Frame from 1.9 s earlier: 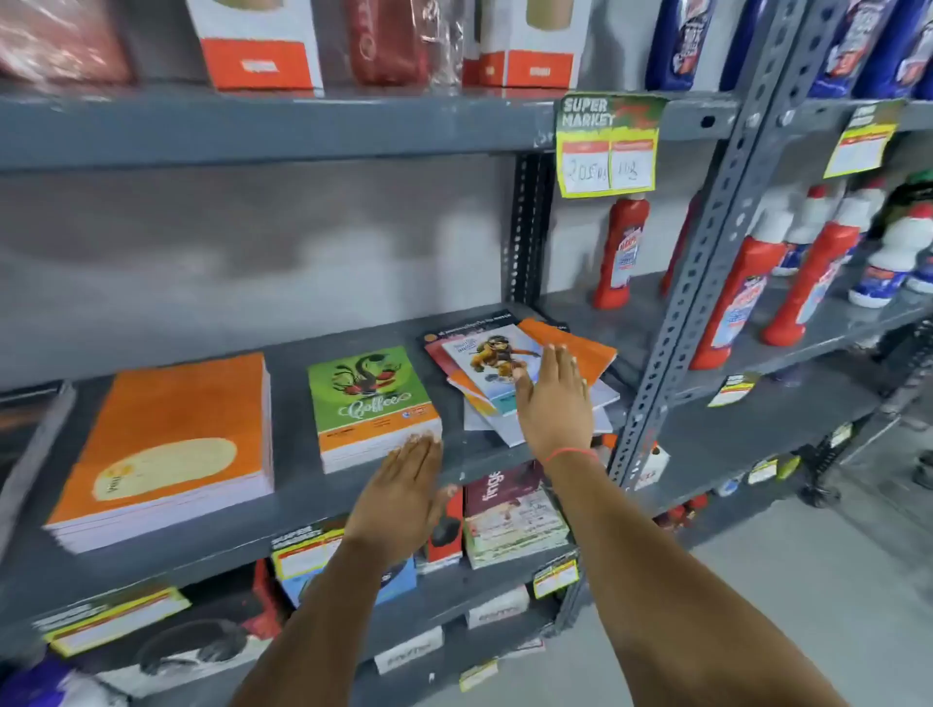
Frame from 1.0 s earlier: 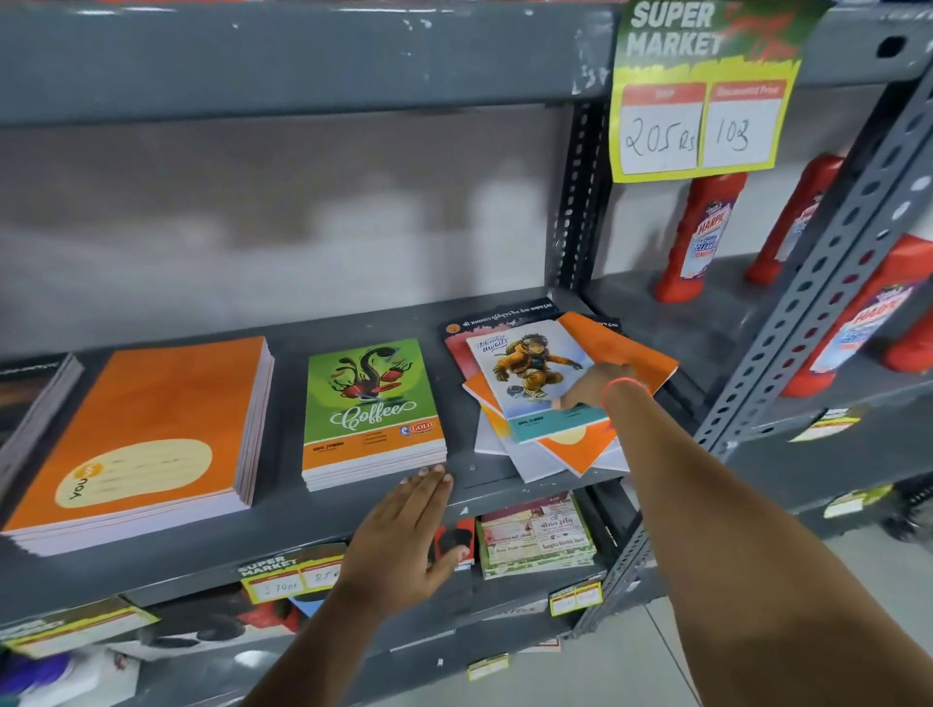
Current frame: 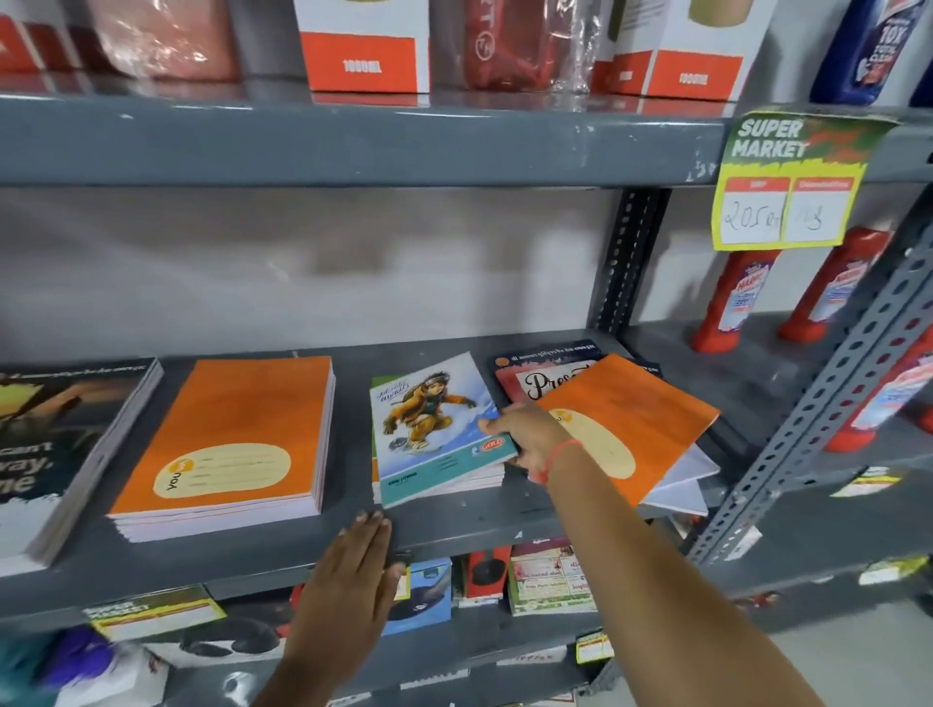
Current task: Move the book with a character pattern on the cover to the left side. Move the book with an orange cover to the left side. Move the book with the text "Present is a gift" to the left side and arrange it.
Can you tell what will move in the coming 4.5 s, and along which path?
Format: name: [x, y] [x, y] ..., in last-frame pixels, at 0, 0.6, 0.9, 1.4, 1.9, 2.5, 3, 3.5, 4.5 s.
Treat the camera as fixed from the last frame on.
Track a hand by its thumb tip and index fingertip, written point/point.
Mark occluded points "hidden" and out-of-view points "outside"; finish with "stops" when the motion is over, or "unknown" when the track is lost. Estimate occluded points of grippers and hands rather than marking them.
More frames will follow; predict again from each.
orange notebook: [620, 423] [629, 412] [642, 412] [642, 415] [570, 356] [210, 427] [192, 440] [204, 439] [229, 437]
"Present is a gift" book: [551, 383] [551, 383] [551, 383] [551, 383] [551, 383] [551, 383] [551, 383] [551, 383] [593, 419]
left hand: [393, 556]/[378, 548] [501, 547]/[510, 517] [550, 406]/[542, 405] [541, 413]/[538, 418] [470, 370]/[470, 365] [139, 471]/[137, 470] [136, 486]/[139, 488] [128, 473]/[114, 476] [575, 483]/[589, 485]
right hand: [472, 430]/[486, 426] [573, 428]/[586, 414] [639, 468]/[643, 466] [645, 489]/[663, 483] [587, 421]/[593, 407] [293, 459]/[304, 448] [292, 471]/[292, 468] [309, 449]/[329, 417] [694, 454]/[690, 453]

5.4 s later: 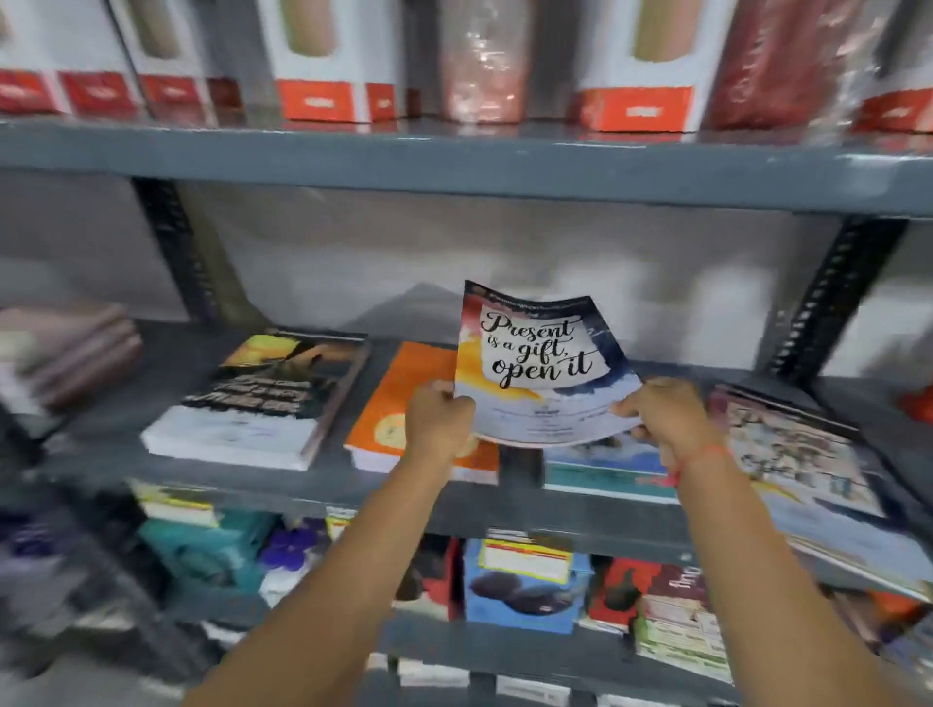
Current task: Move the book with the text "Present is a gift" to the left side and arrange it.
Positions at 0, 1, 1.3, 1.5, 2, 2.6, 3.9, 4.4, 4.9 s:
"Present is a gift" book: [536, 364] [273, 394] [274, 392] [274, 392] [274, 392] [274, 392] [274, 392] hidden hidden
"Present is a gift" book: [809, 474] [809, 474] [809, 474] [809, 474] [792, 468] [785, 473] [305, 348] [268, 394] [262, 397]
left hand: [460, 413]/[464, 412] [148, 425]/[161, 423] [175, 398]/[177, 392] [299, 380]/[305, 366] [736, 484]/[732, 503] [731, 500]/[703, 479] [187, 382]/[169, 379] [146, 434]/[159, 437] [116, 400]/[154, 398]
right hand: [614, 413]/[633, 409] [269, 441]/[323, 416] [315, 403]/[349, 385] [408, 384]/[429, 379] [789, 491]/[800, 487] [915, 585]/[909, 584] [343, 414]/[347, 402] [279, 439]/[291, 444] [289, 407]/[315, 407]

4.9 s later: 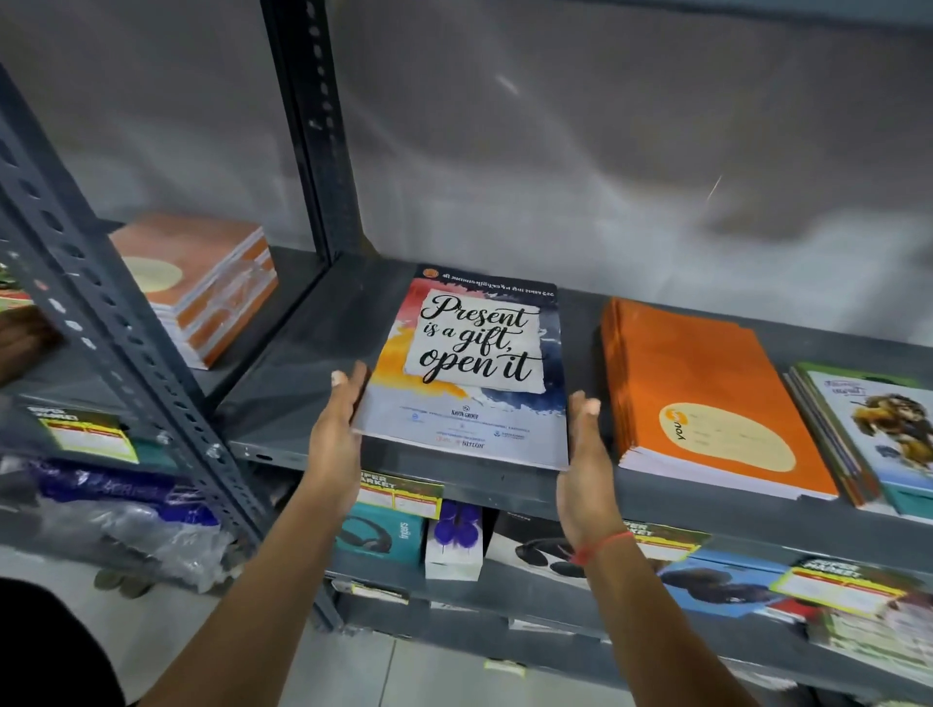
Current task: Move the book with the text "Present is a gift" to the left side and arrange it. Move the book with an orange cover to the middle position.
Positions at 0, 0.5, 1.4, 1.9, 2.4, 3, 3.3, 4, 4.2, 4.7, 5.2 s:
"Present is a gift" book: [469, 361] [472, 360] [473, 354] [472, 352] [473, 349] stops
left hand: [348, 369]/[367, 363] [383, 434]/[378, 381] [390, 421]/[375, 383] [375, 420]/[371, 382] [379, 418]/[366, 377] [374, 416]/[362, 385] [362, 411]/[355, 387] [500, 433]/[466, 378] [654, 454]/[634, 404] [656, 453]/[639, 412] [652, 450]/[634, 420]
right hand: [578, 395]/[566, 387] [534, 455]/[563, 402] [541, 464]/[557, 410] [538, 460]/[557, 408] [538, 452]/[557, 405] [542, 445]/[560, 404] [542, 445]/[557, 405] [706, 463]/[737, 414] [886, 478]/[910, 456] [811, 492]/[819, 434] [807, 485]/[809, 436]

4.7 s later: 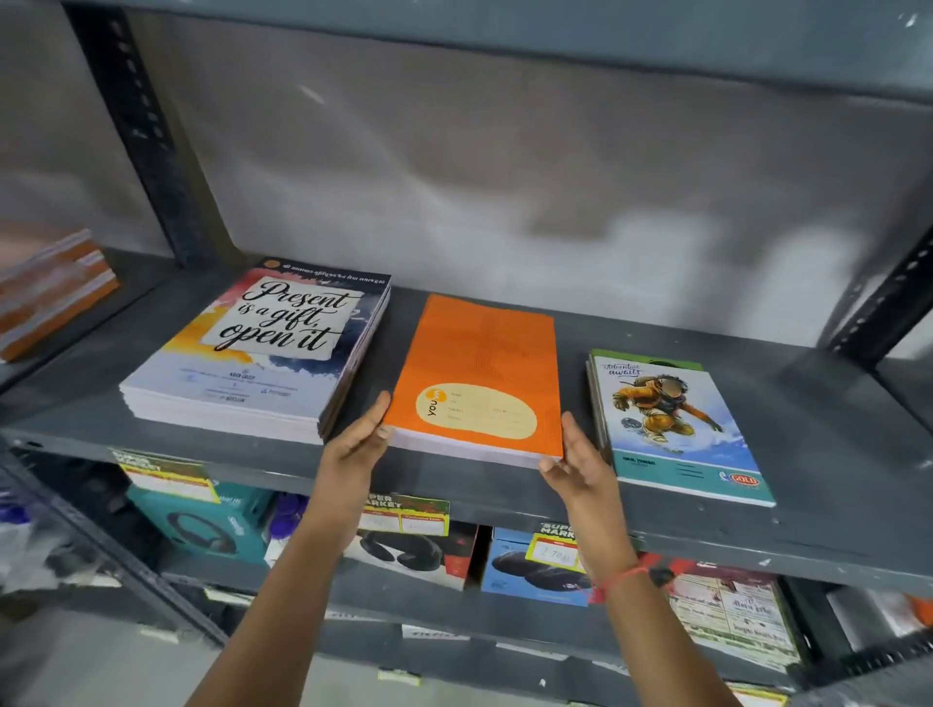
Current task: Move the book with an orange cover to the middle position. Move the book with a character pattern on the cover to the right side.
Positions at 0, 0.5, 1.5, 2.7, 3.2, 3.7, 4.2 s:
snowboarding monkey notebook: [675, 426] [675, 426] [675, 426] [675, 426] [661, 420] [655, 413] [656, 408]
left hand: [391, 426]/[391, 391] [392, 425]/[389, 398] [387, 416]/[383, 399] [590, 479]/[573, 430] [636, 479]/[614, 431] [624, 471]/[612, 439] [622, 461]/[608, 437]
right hand: [535, 459]/[560, 408] [538, 453]/[555, 410] [540, 452]/[556, 416] [779, 476]/[805, 434] [757, 503]/[755, 449] [752, 498]/[747, 455] [754, 489]/[754, 450]

